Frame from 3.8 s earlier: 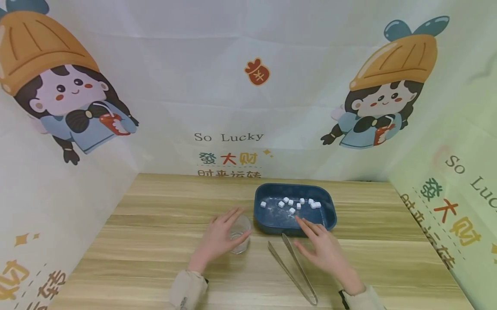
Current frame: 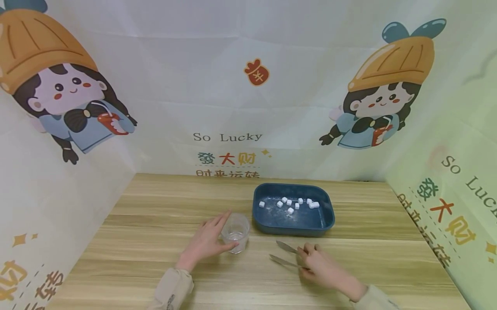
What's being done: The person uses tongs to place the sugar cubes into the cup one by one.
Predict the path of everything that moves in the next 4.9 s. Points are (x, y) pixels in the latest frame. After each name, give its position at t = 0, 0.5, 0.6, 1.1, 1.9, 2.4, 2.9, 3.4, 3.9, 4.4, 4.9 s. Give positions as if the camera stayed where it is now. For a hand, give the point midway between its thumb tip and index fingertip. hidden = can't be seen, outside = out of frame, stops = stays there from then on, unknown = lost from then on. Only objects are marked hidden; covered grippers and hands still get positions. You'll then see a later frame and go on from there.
metal tongs: (301, 264) (305, 262) (305, 262) (306, 261) (309, 250) (313, 243) (317, 235) (318, 220) (316, 205) (309, 201) (310, 201)
right hand: (290, 250) (292, 251) (292, 251) (292, 251) (297, 240) (301, 234) (305, 226) (306, 215) (304, 201) (298, 197) (297, 197)

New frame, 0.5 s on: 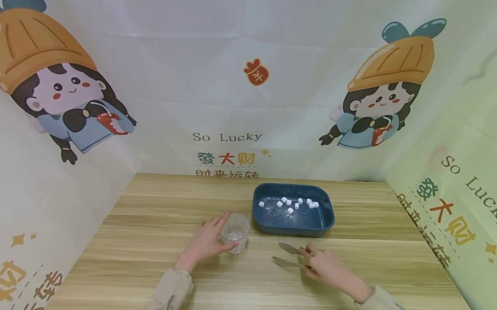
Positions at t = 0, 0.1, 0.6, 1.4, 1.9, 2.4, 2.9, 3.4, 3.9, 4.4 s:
metal tongs: (304, 263) (304, 263) (305, 262) (309, 251) (313, 243) (317, 235) (317, 220) (316, 205) (309, 201) (310, 201)
right hand: (292, 251) (292, 251) (291, 251) (296, 240) (301, 234) (305, 226) (306, 215) (304, 201) (298, 197) (297, 197)

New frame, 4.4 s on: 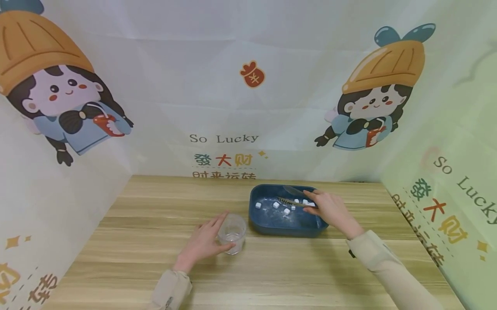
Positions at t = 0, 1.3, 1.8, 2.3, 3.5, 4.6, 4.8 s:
white sugar cube: (287, 211) (287, 211) (287, 211) (287, 210) (289, 207) (288, 193) (286, 192)
right hand: (293, 198) (295, 205) (293, 208) (295, 209) (298, 207) (303, 199) (300, 199)

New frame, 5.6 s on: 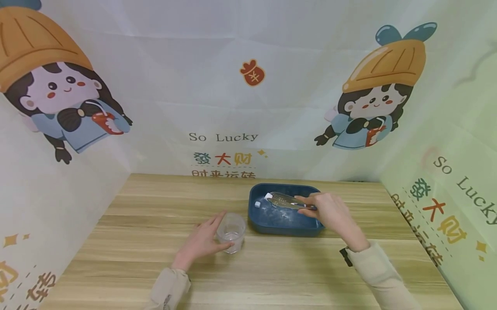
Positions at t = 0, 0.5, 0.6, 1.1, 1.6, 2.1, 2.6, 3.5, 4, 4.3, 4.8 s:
metal tongs: (297, 204) (285, 209) (282, 210) (270, 219) (266, 222) (266, 223) (267, 222) (275, 217) (285, 209) (294, 204) (300, 202)
white sugar cube: (268, 196) (255, 204) (252, 206) (239, 216) (238, 222) hidden hidden hidden hidden hidden hidden
right hand: (287, 201) (275, 207) (272, 208) (260, 215) (258, 218) (259, 218) (260, 218) (265, 214) (277, 207) (284, 202) (290, 200)

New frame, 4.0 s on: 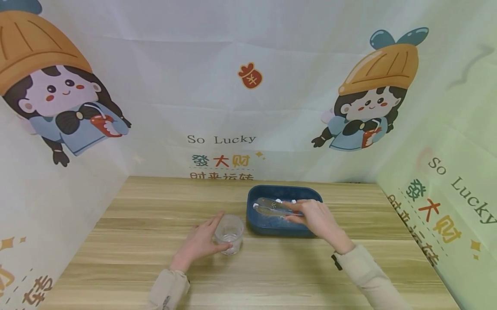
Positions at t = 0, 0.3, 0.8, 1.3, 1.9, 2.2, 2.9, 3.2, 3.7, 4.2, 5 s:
metal tongs: (283, 210) (292, 205) (298, 203) (304, 202) (311, 201) (313, 201) (308, 205) (306, 205) (306, 208) stops
right hand: (275, 208) (282, 203) (288, 201) (293, 199) (299, 198) (300, 198) (298, 203) (298, 204) stops

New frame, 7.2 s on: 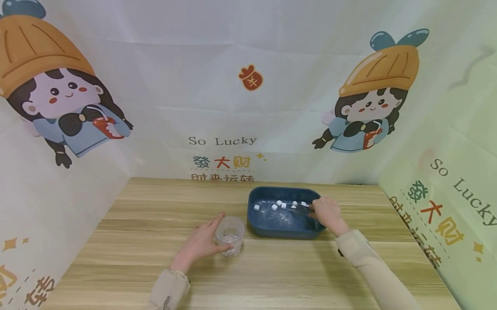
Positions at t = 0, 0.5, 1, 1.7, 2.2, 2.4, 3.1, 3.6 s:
metal tongs: (309, 212) (315, 208) (323, 208) (313, 206) (306, 207) (303, 208) (288, 213) (278, 217)
white sugar cube: (294, 207) (297, 204) (302, 201) (287, 197) (279, 198) (275, 199) (258, 206) (246, 212)
right hand: (300, 209) (305, 208) (311, 205) (301, 203) (294, 204) (292, 205) (277, 210) (268, 213)

